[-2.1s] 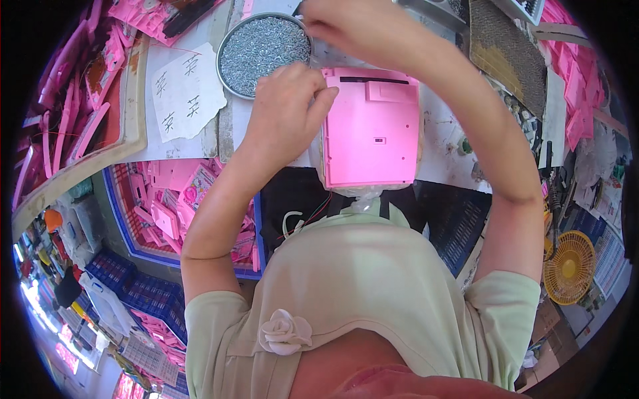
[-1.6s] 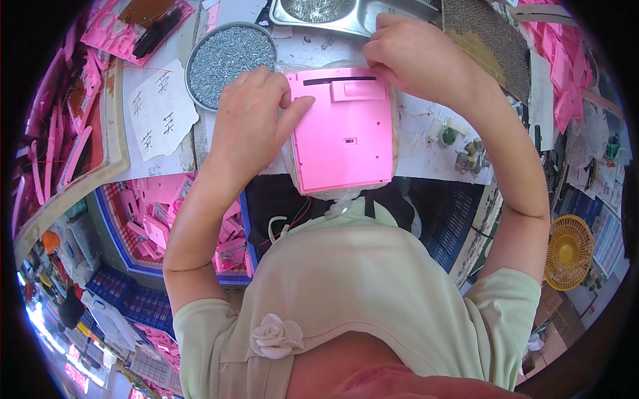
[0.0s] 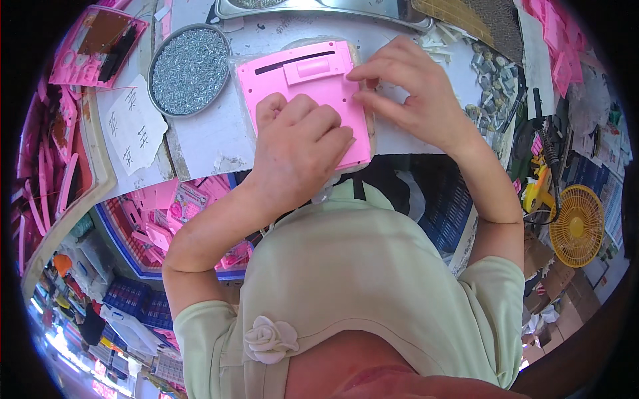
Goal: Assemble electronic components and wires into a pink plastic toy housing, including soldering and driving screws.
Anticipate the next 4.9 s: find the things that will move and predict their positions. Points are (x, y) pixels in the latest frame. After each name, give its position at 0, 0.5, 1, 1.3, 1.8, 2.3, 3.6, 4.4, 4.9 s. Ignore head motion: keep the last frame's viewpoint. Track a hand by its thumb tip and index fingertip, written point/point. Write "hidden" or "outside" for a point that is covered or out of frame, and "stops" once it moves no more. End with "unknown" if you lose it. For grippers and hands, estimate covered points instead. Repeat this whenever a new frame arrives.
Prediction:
grey electric screwdriver: hidden hidden hidden outside (571, 193) (571, 197) (460, 228) (490, 18) (482, 0)
left hand: (340, 144)/(345, 136) (187, 86)/(182, 81) (189, 73)/(182, 75) (241, 94)/(235, 88) (317, 141)/(317, 135) (316, 137)/(316, 133) (325, 139)/(321, 133) (325, 145)/(320, 139) (323, 138)/(319, 131)
right hand: (362, 97)/(360, 82) (229, 4)/(232, 7) unknown

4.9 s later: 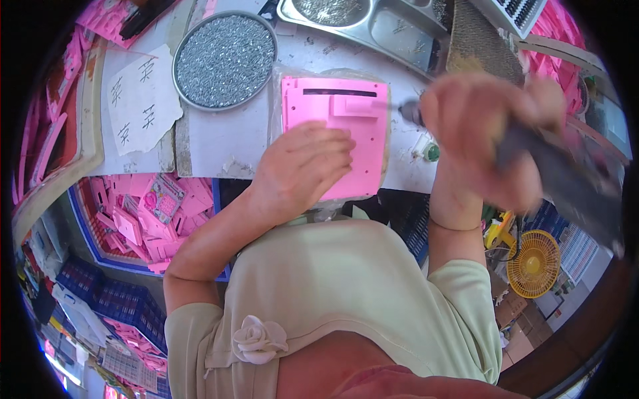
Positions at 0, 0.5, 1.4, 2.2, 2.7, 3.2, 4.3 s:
grey electric screwdriver: (539, 165) (482, 213) (425, 76) (425, 257) (381, 258) (375, 249) (387, 291)
left hand: (340, 167)/(342, 160) (317, 156)/(311, 151) (304, 166)/(304, 164) (298, 155)/(297, 149) (221, 72)/(213, 74) (217, 70)/(209, 66) (295, 213)/(311, 167)
right hand: (498, 166)/(487, 122) (441, 256)/(432, 189) (284, 88)/(322, 75) (370, 276)/(360, 195) (288, 254)/(314, 212) (279, 233)/(292, 218) (316, 296)/(331, 255)

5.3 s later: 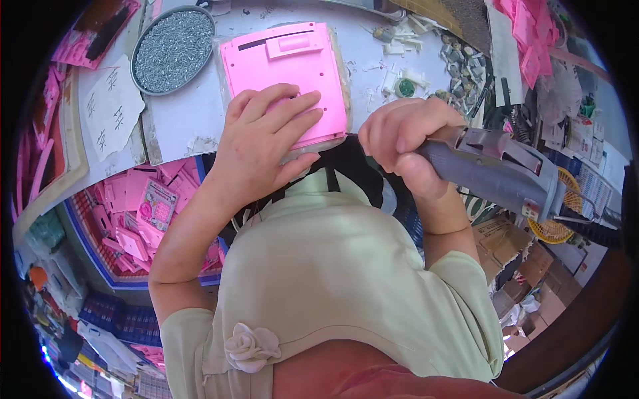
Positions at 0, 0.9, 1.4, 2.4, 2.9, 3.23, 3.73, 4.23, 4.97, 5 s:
grey electric screwdriver: (474, 170) (448, 174) (486, 75) (484, 69) (487, 121) (524, 124) (520, 70) outside stops
open pink toy housing with circuit board: (96, 30) (96, 30) (96, 30) (96, 30) (96, 30) (96, 30) (96, 30) hidden (283, 90) (283, 90)
left hand: (304, 155)/(318, 112) (301, 148)/(313, 116) (299, 69)/(298, 33) (300, 70)/(298, 33) (301, 71)/(299, 34) (286, 57)/(281, 24) (90, 113)/(83, 109) unknown
right hand: (401, 164)/(409, 140) (329, 145)/(351, 125) (425, 60)/(415, 37) (429, 44)/outside (401, 93)/(408, 82) (494, 135)/(475, 93) (523, 79)/(490, 28) (542, 63)/(582, 60) (328, 73)/(337, 56) (326, 75)/(337, 60)

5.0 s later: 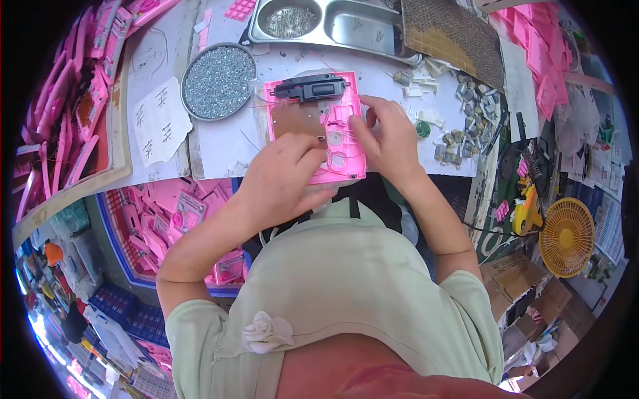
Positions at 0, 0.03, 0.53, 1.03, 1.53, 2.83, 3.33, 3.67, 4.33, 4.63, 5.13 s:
grey electric screwdriver: (507, 13) (507, 13) (507, 13) (507, 13) (507, 13) (507, 13) (507, 13) (507, 13) (507, 13) (481, 68) (461, 109)
small round black component with brass centre: hidden hidden hidden hidden hidden hidden (349, 144) (334, 161) stops
left hand: (321, 174)/(318, 150) (321, 183)/(316, 162) (307, 183)/(298, 172) (325, 196)/(330, 176) (265, 186)/(266, 175) (286, 203)/(286, 193) (288, 196)/(287, 186) (285, 195)/(286, 184) (286, 207)/(289, 188) (304, 169)/(303, 142) (326, 142)/(315, 115)
right hand: (353, 115)/(362, 99) (352, 117)/(361, 103) (342, 111)/(362, 115) (347, 191)/(351, 183) (311, 193)/(299, 170) outside (364, 149)/(358, 140) (345, 165)/(341, 152) (488, 11)/outside (394, 50)/(379, 33) (337, 105)/(334, 75)

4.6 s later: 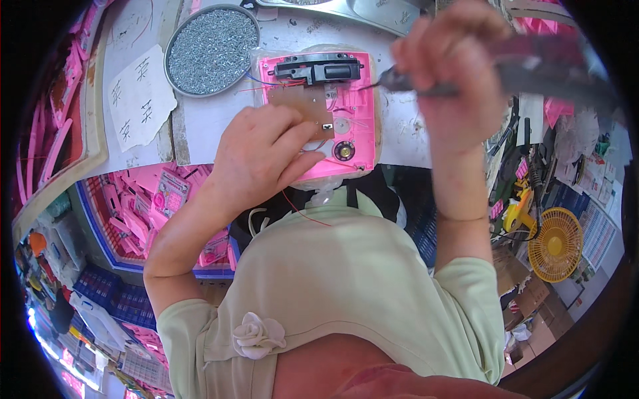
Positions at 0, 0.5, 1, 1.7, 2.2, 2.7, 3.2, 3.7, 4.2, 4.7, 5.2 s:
grey electric screwdriver: (509, 75) (481, 111) (477, 109) (468, 90) (473, 84) (476, 77) (466, 62) (461, 60) (507, 76) (542, 84) hidden
left hand: (309, 159)/(311, 129) (337, 129)/(328, 98) (336, 129)/(327, 98) (335, 129)/(325, 97) (332, 133)/(326, 96) (326, 117)/(323, 97) (325, 105)/(322, 97) (327, 96)/(320, 97) (327, 102)/(321, 99) (322, 127)/(327, 100) (287, 183)/(276, 181)
right hand: (468, 54)/(450, 26) (377, 100)/(373, 59) (409, 110)/(384, 59) (400, 91)/(381, 52) (420, 90)/(388, 52) (425, 82)/(395, 51) (411, 77)/(387, 50) (410, 74)/(387, 50) (512, 85)/(483, 53) (539, 78)/(528, 46) (519, 49)/(541, 24)

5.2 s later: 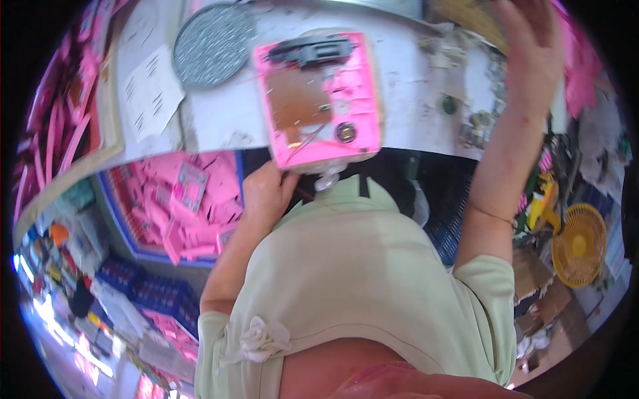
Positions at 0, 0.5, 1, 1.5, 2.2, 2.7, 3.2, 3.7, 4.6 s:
small silver motor with white plastic piece: hidden (420, 47) (403, 95) (467, 136) (495, 137) (448, 104) (454, 109) (376, 126) (352, 133)
left hand: (296, 172)/(285, 169) (242, 207)/(231, 177) (408, 111)/(406, 78) (456, 134)/(476, 102) (440, 13)/(436, 9) (464, 8)/(464, 5) (365, 141)/(373, 131) (358, 146)/(355, 121) (329, 134)/(332, 127)

